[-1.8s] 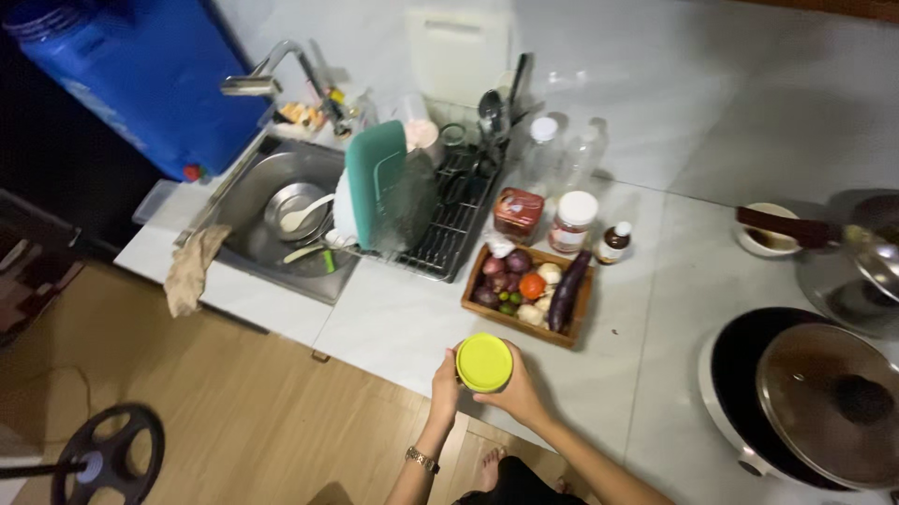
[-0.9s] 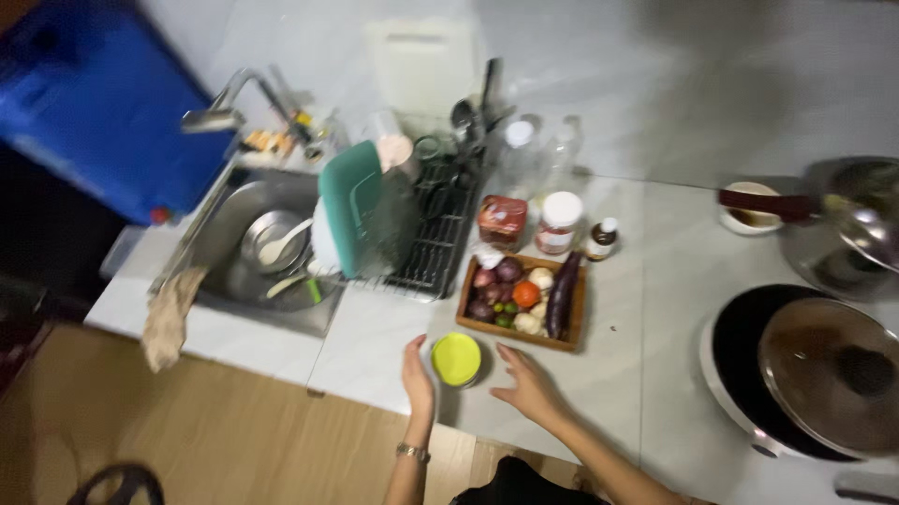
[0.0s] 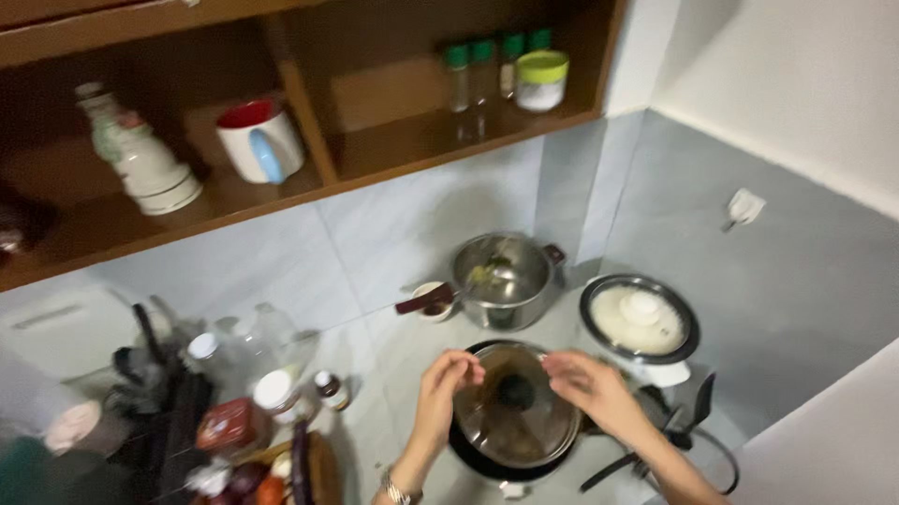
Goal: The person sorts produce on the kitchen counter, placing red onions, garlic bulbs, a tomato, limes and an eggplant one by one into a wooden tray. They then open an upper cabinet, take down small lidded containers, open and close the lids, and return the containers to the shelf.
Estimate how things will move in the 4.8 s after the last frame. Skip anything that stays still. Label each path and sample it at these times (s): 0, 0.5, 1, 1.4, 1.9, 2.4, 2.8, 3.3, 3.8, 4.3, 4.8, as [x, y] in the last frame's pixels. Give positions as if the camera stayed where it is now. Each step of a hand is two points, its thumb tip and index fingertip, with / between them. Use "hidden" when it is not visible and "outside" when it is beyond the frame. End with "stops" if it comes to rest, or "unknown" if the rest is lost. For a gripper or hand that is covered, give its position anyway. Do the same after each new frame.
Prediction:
clear jar of white powder: [539, 87] [539, 87] [545, 78] [545, 101] [489, 313] [420, 468] outside outside outside outside outside
lime-green screw lid: [542, 65] [542, 65] [549, 60] [552, 82] [490, 294] [418, 460] outside outside outside outside outside
left hand: [461, 362]/[475, 365] [481, 262]/[494, 261] [451, 276]/[463, 274] [475, 267]/[477, 256] [431, 318]/[486, 289] [377, 458]/[416, 422] outside/[374, 485] outside/[371, 498] outside outside outside
right hand: [554, 384]/[546, 361] [562, 140]/[592, 106] [517, 85]/[585, 33] [525, 112]/[594, 49] [482, 342]/[518, 237] outside/[398, 417] outside/[369, 468] outside/[378, 498] outside/[378, 504] outside outside

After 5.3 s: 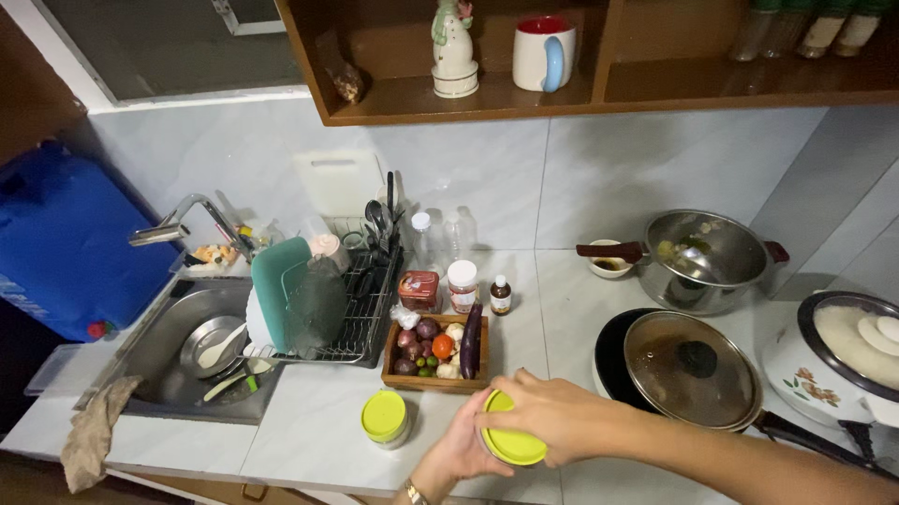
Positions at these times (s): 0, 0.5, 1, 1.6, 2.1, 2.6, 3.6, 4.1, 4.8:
clear jar of white powder: [506, 432] [495, 435] [486, 399] [481, 403] [495, 429] [484, 392] [452, 417] [456, 398] [469, 412]
lime-green screw lid: [514, 428] [501, 434] [498, 391] [492, 395] [502, 426] [513, 378] [570, 394] [561, 381] [495, 372]
left hand: [486, 386]/[527, 407] [480, 387]/[516, 409] [460, 393]/[499, 374] [463, 372]/[505, 380] [477, 389]/[513, 410] [456, 361]/[499, 368] [421, 397]/[467, 390] [421, 394]/[463, 380] [451, 413]/[467, 393]
right hand: [537, 457]/[475, 424] [519, 453]/[473, 466] [472, 427]/[510, 355] [491, 440]/[467, 369] [518, 460]/[469, 442] [516, 423]/[500, 342] [615, 399]/[568, 363] [604, 388]/[561, 358] [507, 405]/[482, 338]

